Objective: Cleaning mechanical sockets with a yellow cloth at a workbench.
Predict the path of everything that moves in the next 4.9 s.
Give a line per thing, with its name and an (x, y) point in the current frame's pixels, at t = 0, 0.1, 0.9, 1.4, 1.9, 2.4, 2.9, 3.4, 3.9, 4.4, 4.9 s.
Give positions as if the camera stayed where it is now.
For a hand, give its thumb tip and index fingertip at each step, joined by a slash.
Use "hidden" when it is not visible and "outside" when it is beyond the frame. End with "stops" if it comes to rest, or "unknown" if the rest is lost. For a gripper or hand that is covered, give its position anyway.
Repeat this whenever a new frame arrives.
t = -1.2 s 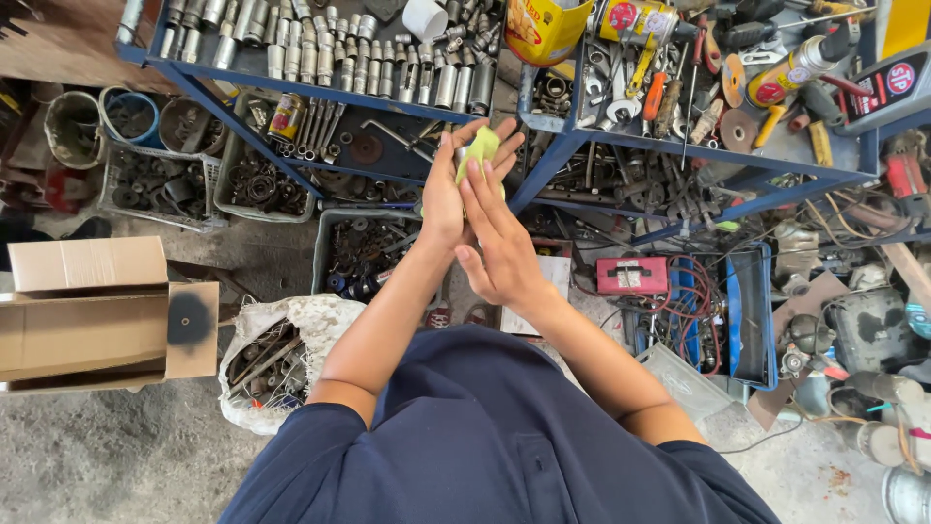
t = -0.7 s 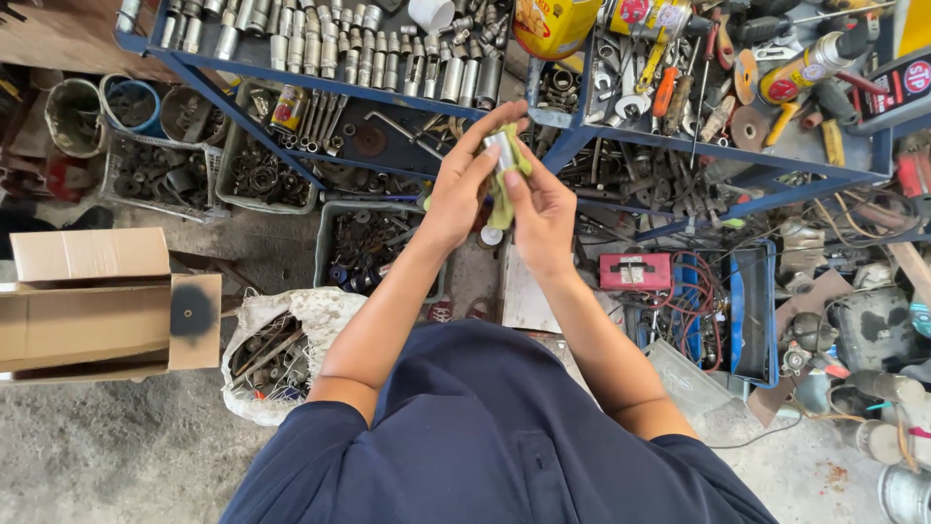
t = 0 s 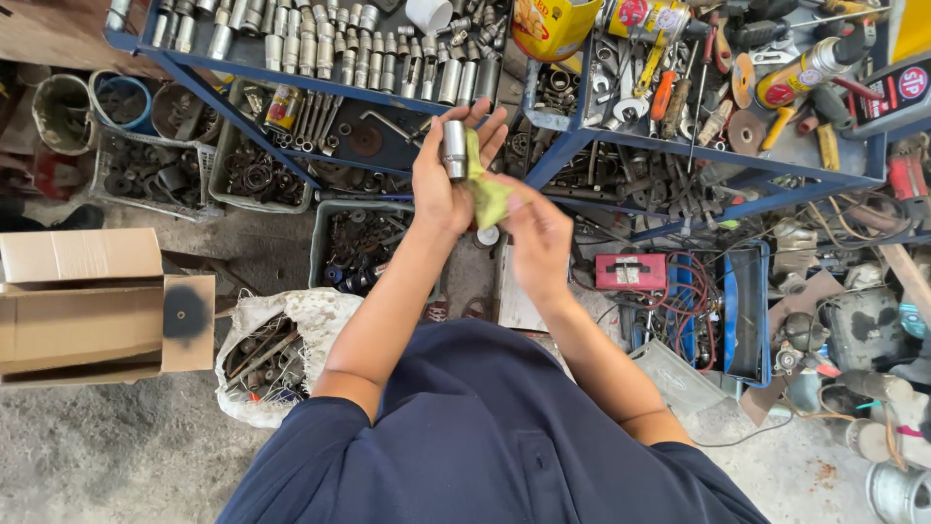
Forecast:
chrome deep socket: (454, 148) (454, 150) (475, 138) (465, 179) hidden hidden hidden hidden hidden hidden hidden
yellow cloth: (487, 192) (502, 176) (472, 152) (467, 129) (469, 141) (468, 140) (466, 135) (468, 135) (469, 154) (470, 152) (475, 143)
left hand: (433, 119)/(465, 111) (433, 119)/(465, 113) (419, 122)/(499, 112) (435, 124)/(500, 115) (449, 127)/(498, 110) (446, 126)/(499, 107) (420, 120)/(489, 118) (402, 119)/(480, 100) (413, 131)/(485, 113) (399, 127)/(476, 104) (406, 123)/(482, 101)
right hand: (514, 197)/(496, 177) (548, 178)/(526, 161) (459, 233)/(452, 173) (472, 212)/(462, 154) (478, 231)/(457, 173) (480, 215)/(458, 160) (478, 220)/(461, 169) (481, 192)/(455, 177) (472, 197)/(461, 170) (475, 192)/(465, 172) (468, 200)/(462, 164)

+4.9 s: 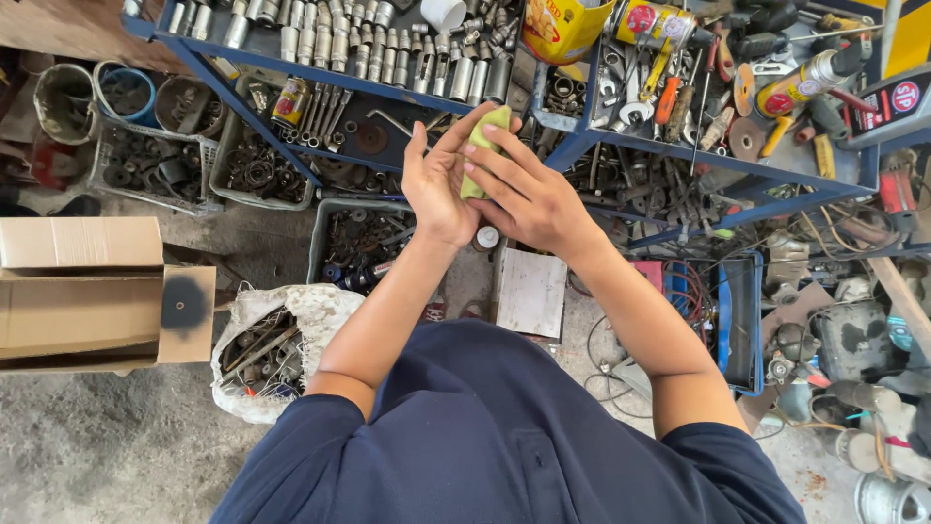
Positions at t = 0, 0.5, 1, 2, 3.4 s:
chrome deep socket: hidden (459, 178) (454, 173) (454, 134) (501, 189)
yellow cloth: (483, 146) (476, 159) (472, 163) (497, 204) (533, 186)
left hand: (415, 125)/(491, 105) (408, 136)/(476, 113) (411, 141)/(475, 131) (465, 125)/(479, 109) (523, 213)/(512, 165)
right hand: (474, 201)/(470, 166) (474, 215)/(467, 190) (467, 206)/(466, 178) (516, 208)/(515, 189) (543, 197)/(546, 169)

